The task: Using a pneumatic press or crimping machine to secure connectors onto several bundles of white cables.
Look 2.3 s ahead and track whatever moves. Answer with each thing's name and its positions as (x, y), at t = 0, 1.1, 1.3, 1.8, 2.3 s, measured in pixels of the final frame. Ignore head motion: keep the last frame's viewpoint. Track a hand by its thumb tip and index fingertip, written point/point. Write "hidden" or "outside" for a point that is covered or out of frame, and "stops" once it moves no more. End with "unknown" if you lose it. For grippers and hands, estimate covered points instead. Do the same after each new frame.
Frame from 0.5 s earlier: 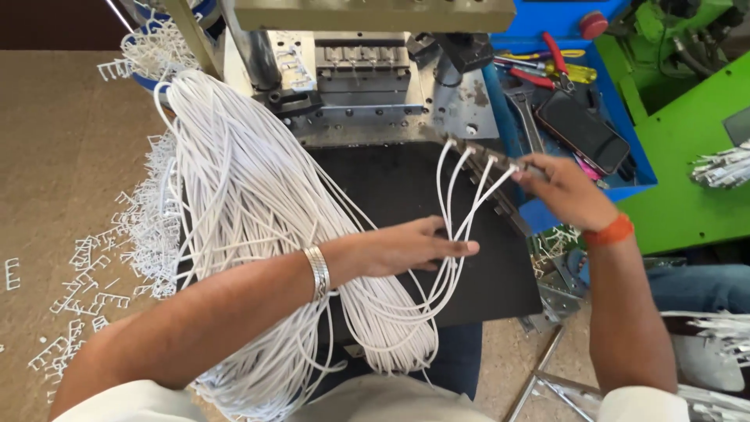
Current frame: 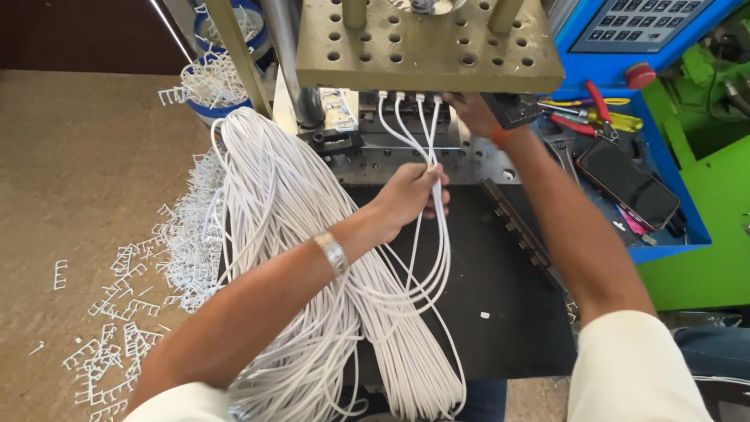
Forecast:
metal connector fixture bar: (410, 100) (400, 104) (399, 103) stops
left hand: (438, 168)/(445, 189) (378, 122)/(378, 101) (377, 124)/(376, 97) (374, 126)/(378, 101) (372, 123)/(384, 102)
right hand: (442, 98)/(444, 89) (406, 105)/(421, 92) (409, 101)/(422, 87) (394, 84)/(400, 74) (431, 170)/(437, 132)

